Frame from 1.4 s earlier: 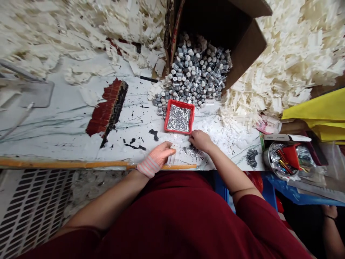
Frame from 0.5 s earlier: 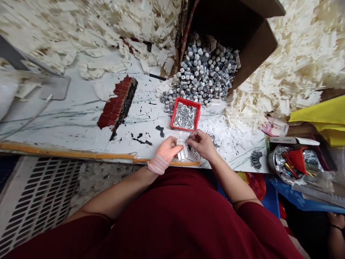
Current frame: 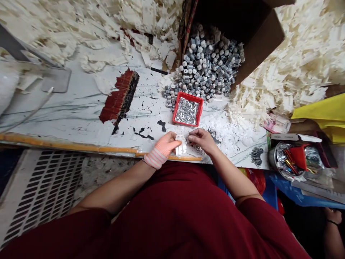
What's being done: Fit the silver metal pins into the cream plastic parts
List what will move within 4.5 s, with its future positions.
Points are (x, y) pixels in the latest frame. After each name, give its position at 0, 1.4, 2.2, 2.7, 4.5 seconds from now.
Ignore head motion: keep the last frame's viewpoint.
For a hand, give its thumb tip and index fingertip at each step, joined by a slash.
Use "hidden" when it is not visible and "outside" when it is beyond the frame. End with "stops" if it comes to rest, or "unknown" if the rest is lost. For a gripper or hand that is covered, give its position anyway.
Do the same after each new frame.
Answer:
left hand: (182, 142)/(178, 139) (188, 142)/(185, 141) stops
right hand: (188, 138)/(190, 137) (212, 123)/(212, 124) (190, 138)/(191, 139) (211, 102)/(210, 98) (225, 123)/(223, 123)

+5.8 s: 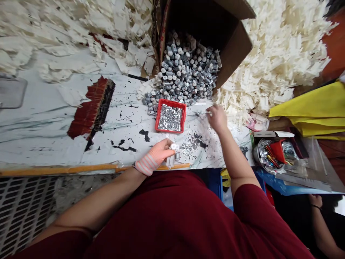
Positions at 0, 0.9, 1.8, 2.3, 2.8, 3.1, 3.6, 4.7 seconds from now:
cream plastic housing: (171, 158) (168, 154) (171, 147) (169, 143) (167, 143) (165, 142) (162, 143) (164, 146)
cream plastic cover plate: hidden (209, 113) (174, 141) (171, 139) (168, 139) (164, 137) (168, 140) (170, 141)
left hand: (176, 153)/(174, 148) (175, 148)/(173, 143) (177, 151)/(176, 142) (174, 146)/(169, 136) (170, 147)/(164, 137) (167, 139)/(161, 135) (167, 143)/(168, 138) (168, 142)/(166, 139)
right hand: (206, 113)/(204, 114) (217, 111)/(217, 108) (175, 142)/(181, 140) (170, 153)/(178, 145) (170, 153)/(178, 148) (166, 151)/(170, 136) (167, 148)/(168, 141) (174, 145)/(178, 144)

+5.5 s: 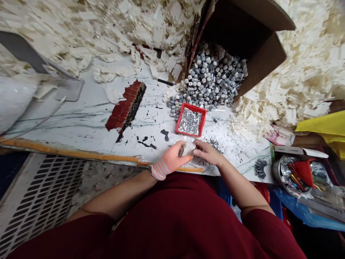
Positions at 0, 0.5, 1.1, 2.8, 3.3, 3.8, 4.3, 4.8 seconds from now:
bunch of cream plastic parts: hidden hidden hidden hidden (119, 56) (130, 78) (149, 88) (149, 88)
cream plastic housing: hidden hidden hidden hidden hidden hidden (190, 155) (182, 154)
left hand: (191, 156)/(189, 147) (188, 150)/(187, 140) (187, 151)/(187, 143) unknown
right hand: (191, 152)/(194, 152) (184, 157)/(193, 155) (179, 161)/(184, 149) (205, 132)/(205, 133) (201, 140)/(200, 140) (211, 143)/(212, 142) (191, 156)/(192, 153) (207, 138)/(205, 136)

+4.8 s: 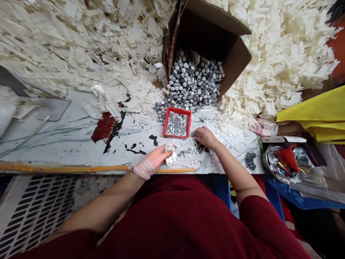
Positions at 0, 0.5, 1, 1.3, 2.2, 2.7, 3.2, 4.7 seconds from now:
cream plastic housing: (171, 155) (173, 157) (179, 156) (177, 157) (176, 158) (179, 158) (179, 160) (176, 160)
silver metal pin: hidden hidden hidden hidden (192, 138) (182, 148) (181, 151) hidden
left hand: (173, 151)/(175, 149) (177, 152)/(171, 155) (182, 151)/(179, 150) (180, 151)/(177, 152) (179, 154)/(175, 153) (181, 152)/(178, 151) (180, 155)/(175, 154) (179, 155)/(175, 154)
right hand: (196, 138)/(194, 136) (196, 140)/(192, 139) (184, 146)/(185, 143) (183, 147)/(184, 144) (197, 141)/(194, 140) (183, 149)/(184, 150) stops

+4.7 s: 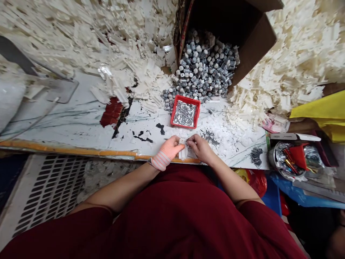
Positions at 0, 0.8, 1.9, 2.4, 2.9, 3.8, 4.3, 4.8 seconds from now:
cream plastic housing: (183, 150) (185, 148) (186, 148) (184, 146) (186, 140) (186, 146) (186, 146) (182, 152)
grey and white cylinder: hidden (210, 111) (210, 111) (211, 110) (190, 132) (192, 145) (190, 147) (189, 150)
small white plastic wheel: hidden hidden hidden hidden hidden (213, 127) (189, 141) (186, 142)
left hand: (185, 146)/(182, 144) (189, 143)/(185, 140) (189, 144)/(184, 142) (188, 140)/(185, 139) (188, 134)/(183, 132) (190, 141)/(191, 139) (189, 145)/(190, 140) (188, 146)/(185, 142)
right hand: (189, 141)/(189, 142) (200, 129)/(199, 129) (189, 138)/(190, 140) (207, 113)/(207, 110) (191, 134)/(191, 132) (212, 127)/(212, 127) (190, 141)/(195, 141) (235, 111)/(232, 108)

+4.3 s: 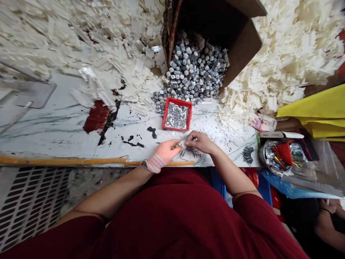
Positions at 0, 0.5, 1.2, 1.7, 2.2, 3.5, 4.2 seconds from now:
cream plastic housing: (180, 149) (176, 155) (176, 154) (176, 154) (177, 146) (176, 144) (176, 147)
grey and white cylinder: (184, 150) (182, 153) (182, 153) (182, 152) (183, 143) hidden hidden
small white plastic wheel: (183, 143) (180, 145) (179, 143) (179, 143) (178, 136) hidden hidden
cream plastic cover plate: hidden hidden hidden (224, 108) (188, 138) (177, 138) (177, 142)
left hand: (183, 147)/(184, 142) (181, 149)/(179, 145) (182, 149)/(180, 143) (181, 148)/(180, 143) (180, 141)/(178, 138) (180, 142)/(178, 136) (179, 145)/(179, 139)
right hand: (184, 144)/(189, 144) (227, 111)/(224, 109) (226, 114)/(223, 109) (222, 111)/(221, 109) (193, 139)/(193, 141) (178, 147)/(184, 148) (170, 153)/(177, 146)

